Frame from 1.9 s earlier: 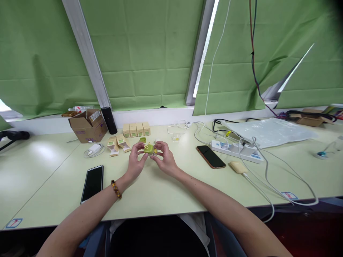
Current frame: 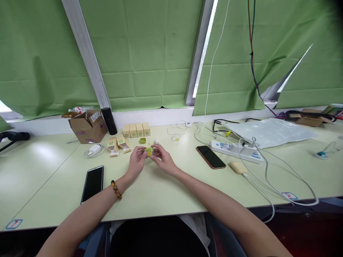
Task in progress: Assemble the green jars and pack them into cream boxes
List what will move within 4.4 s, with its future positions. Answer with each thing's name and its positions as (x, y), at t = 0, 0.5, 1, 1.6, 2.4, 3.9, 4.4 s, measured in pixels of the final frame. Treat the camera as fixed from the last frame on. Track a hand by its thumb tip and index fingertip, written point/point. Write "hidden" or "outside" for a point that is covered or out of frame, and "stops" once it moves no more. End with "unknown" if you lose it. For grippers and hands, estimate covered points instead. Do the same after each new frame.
assembled green jar: (150, 151) (152, 153) (154, 147) (169, 145) (158, 146) (157, 156) (157, 156)
cream carton with green label: (124, 144) (124, 144) (124, 144) (124, 144) (124, 144) (143, 136) (152, 142)
left hand: (148, 151)/(146, 149) (150, 155)/(148, 150) (141, 150)/(141, 147) (147, 156)/(149, 155) (144, 156)/(146, 155) (146, 151)/(142, 155) (152, 163)/(150, 166)
right hand: (150, 156)/(151, 148) (152, 158)/(155, 151) (157, 151)/(157, 145) (172, 138)/(164, 142) (161, 145)/(157, 143) (155, 148)/(157, 141) (153, 152)/(158, 141)

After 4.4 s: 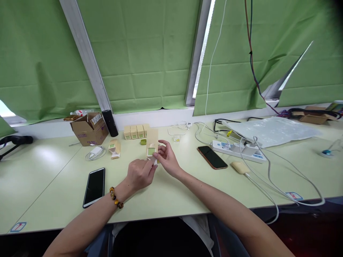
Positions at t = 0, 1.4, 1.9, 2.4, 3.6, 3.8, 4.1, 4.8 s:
cream carton with green label: (152, 143) (147, 156) (149, 158) (155, 153) (147, 149) (147, 150) (148, 151) (150, 152)
left hand: (153, 165)/(151, 168) (149, 160)/(144, 149) (147, 163)/(146, 158) (148, 161)/(140, 149) (145, 157)/(143, 144) (146, 156)/(144, 144) (146, 154)/(145, 145) (147, 156)/(147, 145)
right hand: (154, 153)/(158, 142) (157, 158)/(160, 140) (157, 160)/(157, 147) (157, 158)/(156, 146) (156, 153)/(150, 145) stops

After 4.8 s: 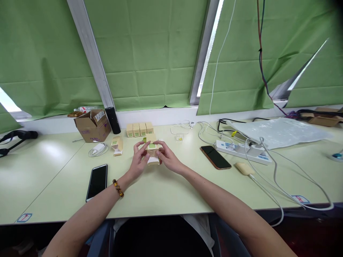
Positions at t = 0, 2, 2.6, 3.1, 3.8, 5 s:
cream carton with green label: (153, 150) (151, 148) (150, 149) (149, 151) (147, 149) (144, 152)
left hand: (149, 154)/(149, 142) (149, 152)/(147, 146) (150, 153)/(148, 149) (148, 151)/(145, 147) (138, 148)/(142, 143) (144, 155)/(137, 141)
right hand: (157, 151)/(154, 144) (154, 153)/(152, 144) (154, 153)/(151, 146) (154, 153)/(150, 146) (154, 155)/(151, 144) (169, 154)/(162, 145)

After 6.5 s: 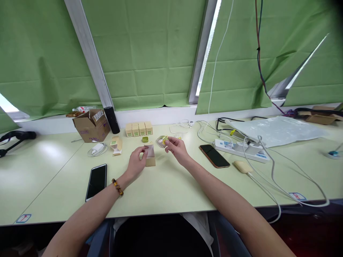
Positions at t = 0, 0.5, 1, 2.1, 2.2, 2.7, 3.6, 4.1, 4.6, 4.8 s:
assembled green jar: (162, 141) (154, 148) (158, 147) (155, 157) (154, 157) (152, 157) hidden hidden hidden hidden
left hand: (146, 151)/(148, 148) (150, 154)/(153, 151) (149, 156)/(152, 148) (149, 156)/(152, 147) (149, 156)/(151, 147) (145, 153)/(149, 146) (148, 157)/(150, 153) (147, 156)/(148, 154) (148, 160)/(150, 159) (148, 160)/(149, 160)
right hand: (165, 141)/(163, 142) (157, 150)/(156, 144) (159, 151)/(160, 145) (161, 148)/(160, 150) (162, 146)/(162, 148) (160, 150)/(161, 148) (158, 156)/(157, 151) (158, 156)/(158, 155) (159, 159)/(158, 158) (159, 159)/(158, 159)

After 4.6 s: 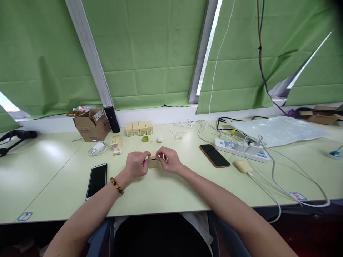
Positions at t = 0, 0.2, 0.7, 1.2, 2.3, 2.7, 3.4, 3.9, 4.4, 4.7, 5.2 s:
cream carton with green label: (153, 161) (153, 161) (154, 161) (154, 161) (157, 154) (155, 155) (157, 154) (154, 152) (161, 127) (158, 128) (157, 127)
left hand: (148, 160)/(150, 158) (148, 160)/(149, 159) (148, 161)/(149, 161) (149, 163)/(149, 164) (142, 156)/(145, 158) (143, 157)/(146, 152) (153, 159)/(156, 145) (143, 162)/(146, 153) stops
right hand: (159, 158)/(158, 157) (160, 159)/(158, 158) (160, 160)/(159, 160) (160, 161)/(161, 162) (164, 155)/(167, 156) (163, 155)/(166, 156) (164, 155)/(166, 154) (157, 157)/(154, 145) (163, 130)/(162, 123) (163, 131)/(161, 124) (160, 134)/(156, 129)

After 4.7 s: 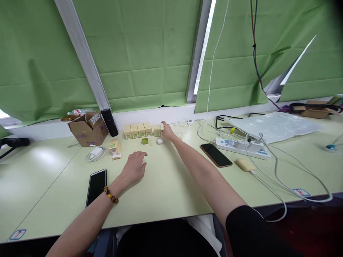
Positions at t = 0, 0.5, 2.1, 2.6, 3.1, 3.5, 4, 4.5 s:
green jar shell: (144, 141) (144, 141) (144, 141) (152, 147) (154, 155) (155, 157) (158, 153) (156, 154)
left hand: (144, 163)/(147, 157) (145, 164)/(149, 158) (144, 145)/(140, 139) (149, 150)/(150, 143) (153, 161)/(152, 151) (156, 162)/(153, 153) (154, 162)/(153, 153) (153, 159)/(153, 159)
right hand: (162, 132)/(160, 125) (159, 135)/(155, 130) (162, 159)/(160, 156) (164, 157)/(160, 153) (160, 161)/(159, 155) (159, 163)/(156, 161) (163, 153)/(163, 158) (161, 154)/(161, 159)

